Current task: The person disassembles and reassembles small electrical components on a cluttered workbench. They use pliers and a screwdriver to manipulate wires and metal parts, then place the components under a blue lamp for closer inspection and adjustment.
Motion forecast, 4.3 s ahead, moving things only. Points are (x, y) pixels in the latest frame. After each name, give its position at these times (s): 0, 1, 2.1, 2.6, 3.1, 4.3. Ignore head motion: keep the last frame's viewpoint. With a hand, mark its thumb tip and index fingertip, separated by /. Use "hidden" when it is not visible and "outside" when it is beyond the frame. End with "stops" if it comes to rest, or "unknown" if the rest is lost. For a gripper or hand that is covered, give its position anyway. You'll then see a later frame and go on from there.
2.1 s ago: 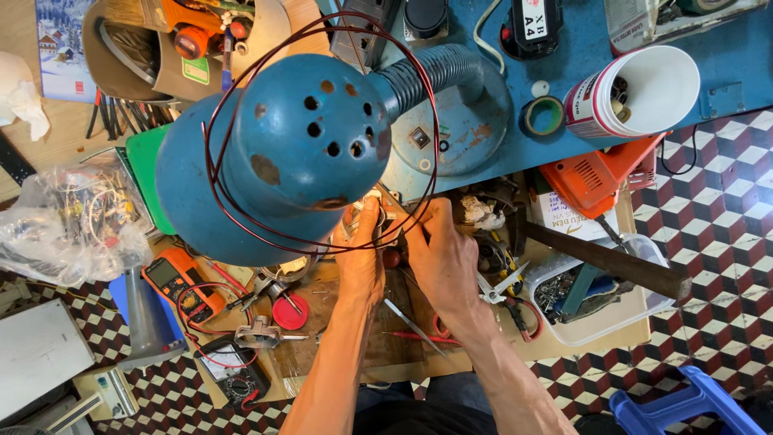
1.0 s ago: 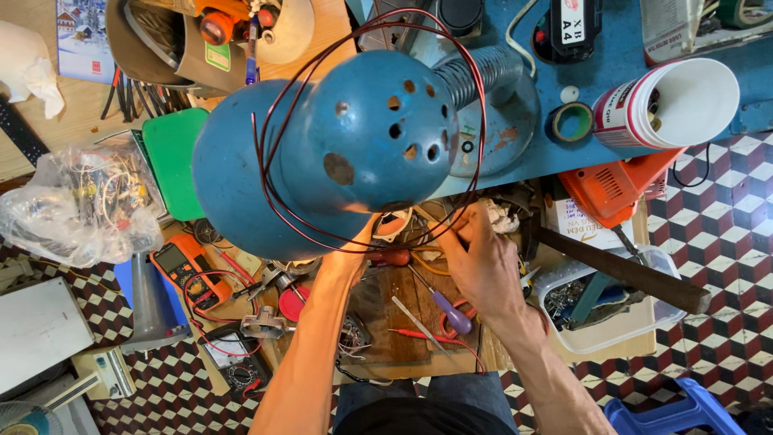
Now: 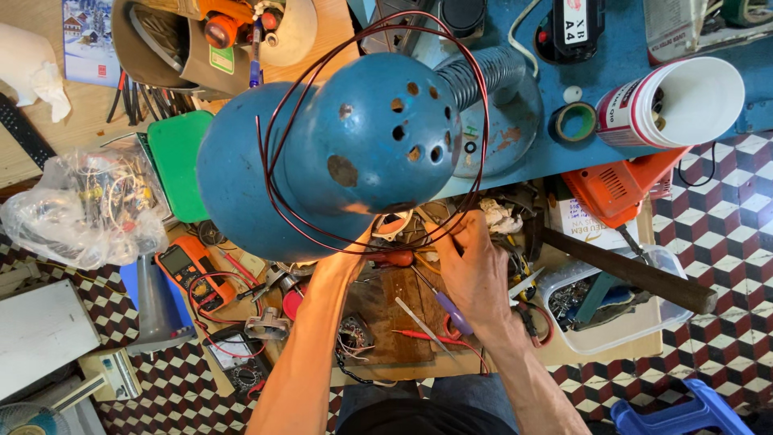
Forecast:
round silver motor end cover: (390, 222) (379, 207) (375, 215) (375, 209) stops
thin flat metal file: (428, 217) (400, 199) (404, 213) stops
left hand: (382, 200)/(391, 196) (378, 193)/(377, 189) (355, 181)/(362, 179) (332, 169)/(341, 167) (326, 163)/(334, 162) (334, 170)/(339, 167)
right hand: (429, 227)/(454, 226) (417, 232)/(421, 229) (423, 233)/(426, 233) (430, 235)/(431, 231) (423, 227)/(427, 231) (419, 229)/(422, 234)

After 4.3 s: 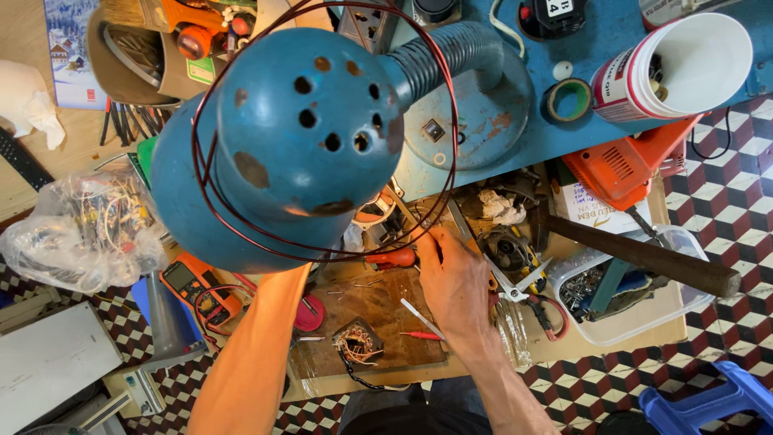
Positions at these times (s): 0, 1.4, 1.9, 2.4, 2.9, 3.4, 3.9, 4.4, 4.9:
round silver motor end cover: (372, 207) (359, 218) hidden hidden hidden (372, 239) (384, 236) (370, 228) (373, 225)
thin flat metal file: (403, 208) (387, 224) (390, 219) (386, 222) (381, 220) (386, 223) (399, 219) (388, 208) (389, 201)
left hand: (329, 174)/(335, 170) (361, 197)/(359, 182) (354, 185)/(355, 169) (343, 184)/(345, 167) (358, 202)/(357, 183) (368, 218)/(367, 206) (373, 216)/(370, 203) (371, 214)/(366, 198) (382, 196)/(379, 182)
right hand: (419, 229)/(422, 234) (399, 242)/(402, 240) (401, 238)/(404, 234) (395, 237)/(398, 232) (390, 235)/(393, 235) (391, 236)/(408, 235) (398, 233)/(416, 231) (396, 224)/(401, 204) (393, 218)/(419, 224)

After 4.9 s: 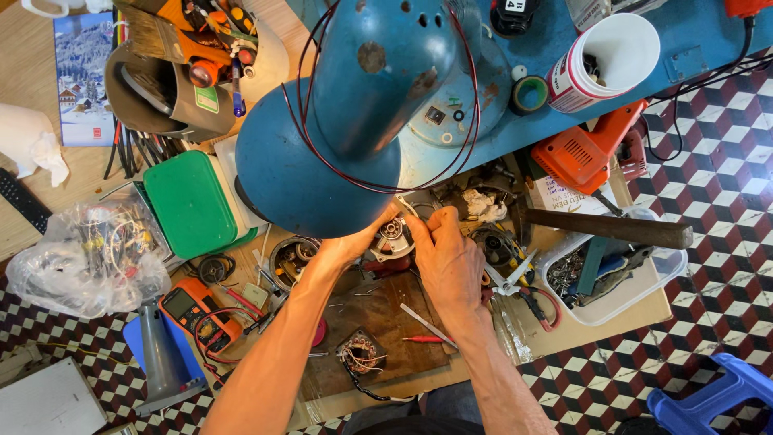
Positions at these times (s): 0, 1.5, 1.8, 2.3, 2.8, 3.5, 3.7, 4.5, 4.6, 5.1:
round silver motor end cover: (391, 234) (414, 230) (417, 229) (418, 236) (415, 238) (409, 237) (410, 237) (398, 242) stops
thin flat metal file: (407, 207) (402, 199) (404, 204) (415, 213) (431, 216) (427, 208) (428, 209) (413, 216) stops
left hand: (398, 206)/(394, 195) (407, 217)/(410, 213) (409, 214)/(410, 201) (403, 219)/(397, 207) (403, 213)/(409, 215) (397, 217)/(399, 212) (398, 212)/(399, 216) (388, 210)/(386, 210) (382, 208)/(380, 208) (379, 211)/(376, 210)
right hand: (412, 222)/(435, 226) (427, 234)/(447, 239) (426, 236)/(446, 242) (435, 237)/(458, 244) (441, 229)/(459, 239) (437, 229)/(457, 217) stops

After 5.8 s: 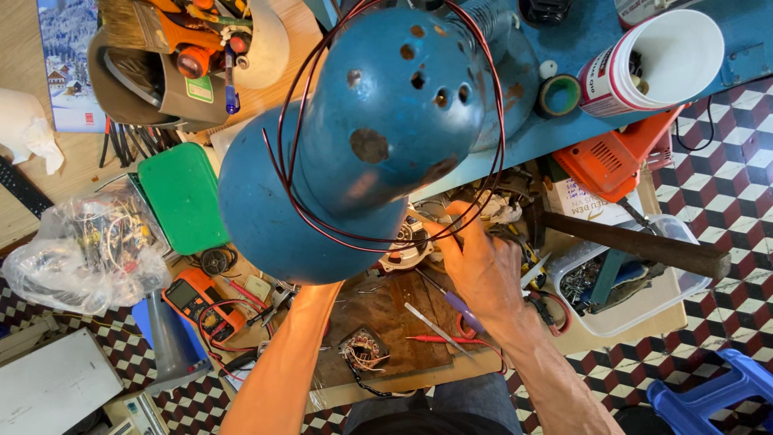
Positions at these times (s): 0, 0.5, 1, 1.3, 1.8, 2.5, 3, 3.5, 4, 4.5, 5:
round silver motor end cover: (401, 242) (397, 242) hidden hidden hidden (391, 222) (394, 226) (403, 234) (389, 239) (407, 216) (409, 219)
thin flat metal file: (422, 219) (430, 222) (428, 216) (432, 225) (428, 225) (417, 218) (416, 219) (425, 223) (491, 206) (470, 197) (441, 214)
left hand: (381, 201)/(377, 196) (362, 190)/(358, 184) (357, 182)/(352, 173) (376, 191)/(367, 176) (402, 213)/(391, 192) (412, 221)/(400, 208) (419, 224)/(402, 214) (430, 228)/(409, 212) (422, 258)/(373, 216) (437, 215)/(414, 200) (438, 214)/(418, 201)
right hand: (443, 231)/(462, 211) (442, 231)/(464, 209) (442, 230)/(461, 217) (445, 236)/(450, 232) (436, 238)/(443, 243) (429, 234)/(434, 243) (427, 235)/(431, 244) (432, 238)/(441, 249) (507, 255)/(514, 258) (491, 236)/(484, 234) (454, 235)/(458, 223)

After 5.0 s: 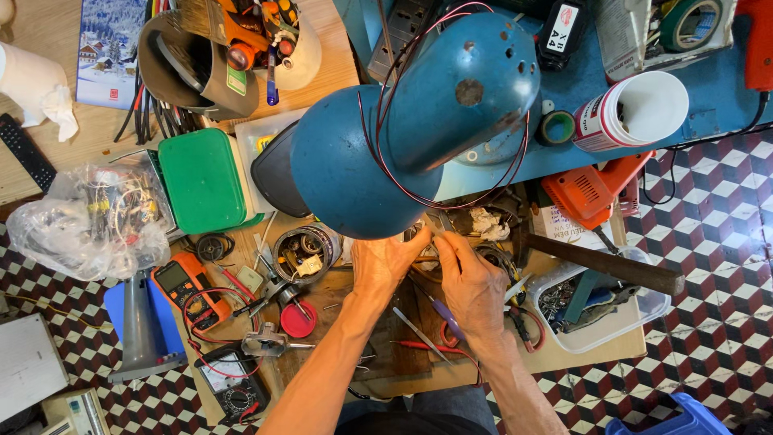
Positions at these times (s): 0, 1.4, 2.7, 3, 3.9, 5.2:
thin flat metal file: (431, 225) (436, 229) (421, 222) (421, 214) (442, 228) (452, 217)
left hand: (428, 225)/(411, 212) (409, 221)/(404, 207) (424, 227)/(408, 210) (434, 224)/(408, 201) (378, 226)/(378, 220) (407, 241)/(385, 213)
right hand: (441, 244)/(445, 234) (442, 237)/(446, 235) (428, 238)/(436, 243) (427, 230)/(442, 231) (431, 249)/(431, 259) (430, 226)/(433, 221)

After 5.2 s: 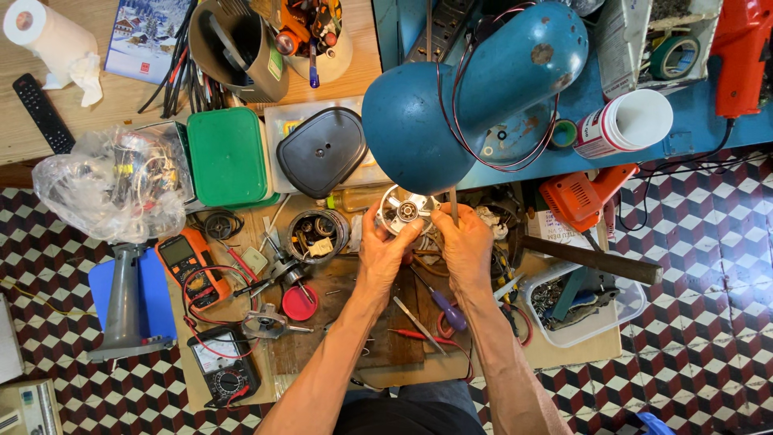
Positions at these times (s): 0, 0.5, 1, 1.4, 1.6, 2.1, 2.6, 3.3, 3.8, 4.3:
thin flat metal file: (454, 205) (449, 204) (470, 203) (459, 205) (452, 207) (457, 214) (453, 215) (453, 219) hidden hidden
left hand: (414, 222)/(390, 200) (423, 217)/(394, 160) (432, 218)/(402, 148) (436, 217)/(421, 158) (436, 217)/(422, 159) (437, 215)/(426, 159) (437, 216)/(427, 160) (436, 225)/(431, 169) (436, 218)/(430, 167) (441, 221)/(427, 165)
right hand: (434, 212)/(435, 210) (433, 203)/(432, 198) (465, 217)/(461, 217) (470, 213)/(460, 218) (461, 213)/(452, 217) (463, 219)/(451, 226) (461, 223)/(452, 230) (455, 219)/(448, 225) (454, 217)/(444, 227) (452, 222)/(441, 231)

